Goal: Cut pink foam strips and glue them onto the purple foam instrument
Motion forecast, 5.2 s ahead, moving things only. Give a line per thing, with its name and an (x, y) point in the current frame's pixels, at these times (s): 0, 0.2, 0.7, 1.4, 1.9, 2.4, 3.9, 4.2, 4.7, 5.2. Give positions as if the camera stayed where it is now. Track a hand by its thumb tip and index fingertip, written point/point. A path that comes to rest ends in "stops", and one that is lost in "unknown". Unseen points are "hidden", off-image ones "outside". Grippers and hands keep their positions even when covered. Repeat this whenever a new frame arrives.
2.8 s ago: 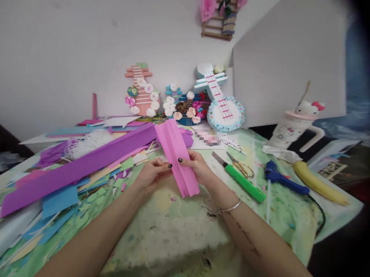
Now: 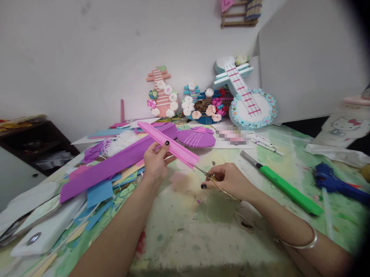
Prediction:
pink folded strip: (169, 145) (168, 143) (170, 146) (171, 147) (173, 149) (176, 149) (180, 145) (180, 146) (178, 146) (174, 145)
gold scissors: (214, 181) (213, 181) (212, 181) (213, 180) (213, 181) (213, 181) (209, 173) stops
left hand: (172, 142)/(166, 143) (172, 142)/(166, 143) (173, 143)/(167, 145) (174, 144)/(168, 145) (177, 145)/(171, 147) (180, 147)/(175, 149) (182, 148)/(178, 150) (184, 150)/(180, 150) (182, 150)/(178, 150) (179, 147)/(174, 147)
right hand: (202, 186)/(210, 187) (202, 186)/(210, 188) (202, 187)/(209, 187) (202, 185)/(212, 189) (201, 185)/(214, 190) (200, 185)/(215, 190) (205, 176)/(206, 174) (206, 176)/(208, 172) (207, 175)/(209, 171) (208, 177)/(212, 173)

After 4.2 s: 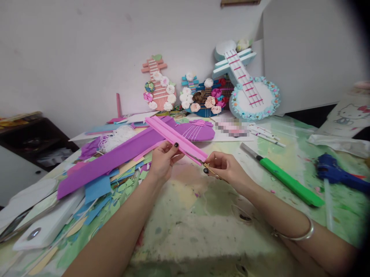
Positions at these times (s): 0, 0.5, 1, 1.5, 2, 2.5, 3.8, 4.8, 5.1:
pink folded strip: (177, 139) (175, 139) (170, 138) (157, 135) (173, 138) (179, 140) (180, 141) (172, 126) (175, 127)
gold scissors: (207, 167) (207, 166) (207, 165) (212, 161) (222, 167) stops
green utility knife: (282, 175) (282, 175) (282, 175) (282, 175) (267, 163) (249, 187) (220, 199) (223, 198) (223, 197)
left hand: (181, 144)/(177, 144) (179, 144)/(174, 144) (175, 141)/(170, 141) (166, 138)/(161, 139) (175, 140)/(172, 140) (178, 141)/(176, 140) (176, 140)/(177, 137) (171, 137)/(168, 131) (172, 138)/(171, 132)
right hand: (203, 170)/(206, 166) (204, 169)/(207, 165) (205, 171)/(210, 167) (213, 166)/(215, 164) (267, 171)/(274, 169) (249, 186)/(242, 178) (230, 206)/(224, 199) (232, 205)/(228, 204) (230, 204)/(226, 202)

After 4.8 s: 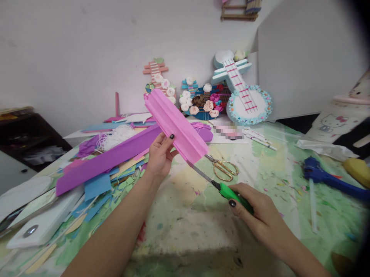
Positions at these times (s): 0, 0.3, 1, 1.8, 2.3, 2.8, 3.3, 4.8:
pink folded strip: (176, 126) (179, 128) (180, 146) (179, 143) (185, 140) (205, 147) (223, 155) (263, 146)
green utility knife: (225, 191) (225, 190) (223, 185) (230, 183) (230, 185) (227, 189) (236, 185) (247, 182)
left hand: (175, 136)/(172, 131) (176, 137)/(175, 132) (186, 146)/(187, 142) (188, 148)/(189, 140) (192, 154)/(191, 146) (204, 162)/(195, 146) (202, 156)/(200, 147) (216, 167)/(203, 182)
right hand: (231, 200)/(227, 199) (229, 199)/(225, 198) (228, 195)/(224, 191) (236, 193)/(233, 182) (235, 196)/(231, 185) (231, 197)/(228, 188) (237, 194)/(234, 181) (244, 186)/(246, 177)

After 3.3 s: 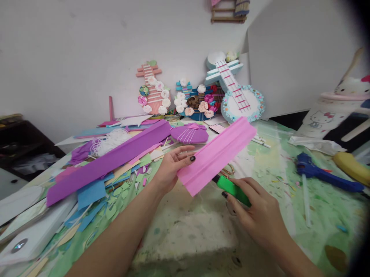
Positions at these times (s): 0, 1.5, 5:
pink folded strip: (217, 155) (254, 145) (232, 153)
green utility knife: (228, 185) (240, 183) hidden
left hand: (196, 157)/(195, 149) (210, 168)/(198, 184) (213, 186)/(212, 197)
right hand: (232, 193)/(229, 181) (239, 185)/(240, 177) unknown

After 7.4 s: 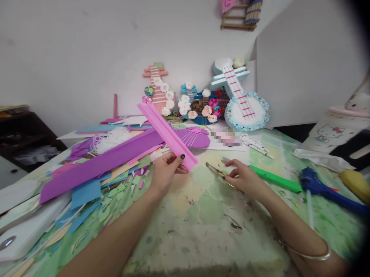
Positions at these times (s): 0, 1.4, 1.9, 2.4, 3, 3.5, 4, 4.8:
pink folded strip: (168, 136) (182, 142) (177, 140) (179, 135) (177, 137) (176, 136) (173, 141) (172, 139)
gold scissors: (221, 175) (211, 173) (209, 174) (206, 176) (206, 177) (205, 175) (204, 178) (202, 177)
left hand: (187, 156)/(184, 160) (196, 165)/(189, 154) (193, 164)/(185, 160) (192, 161)/(189, 161) (195, 165)/(191, 166) (195, 166)/(190, 163) (182, 149)/(179, 148) (182, 151)/(179, 151)
right hand: (224, 177)/(224, 169) (197, 177)/(197, 181) (196, 179)/(197, 179) (196, 181)/(201, 173) (196, 183)/(200, 175) (195, 183)/(200, 175) (197, 185)/(199, 178) (195, 186)/(200, 178)

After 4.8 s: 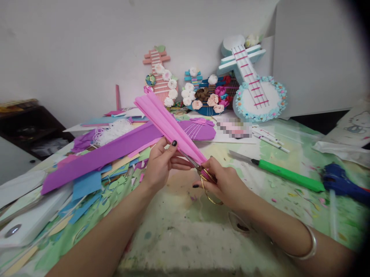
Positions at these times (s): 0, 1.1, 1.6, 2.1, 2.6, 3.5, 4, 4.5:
pink folded strip: (170, 129) (173, 130) (173, 127) (174, 130) (179, 134) (184, 132) (179, 134) (175, 135)
left hand: (182, 143)/(179, 143) (186, 146)/(183, 148) (191, 154)/(189, 153) (196, 158)/(194, 158) (199, 161)/(198, 160) (205, 165)/(203, 165) (180, 145)/(182, 141) (179, 143)/(178, 142)
right hand: (197, 182)/(202, 174) (198, 182)/(204, 173) (199, 180)/(206, 171) (199, 180)/(205, 170) (201, 177)/(205, 170) (201, 176)/(205, 172) (201, 180)/(203, 174) (199, 179)/(203, 175)

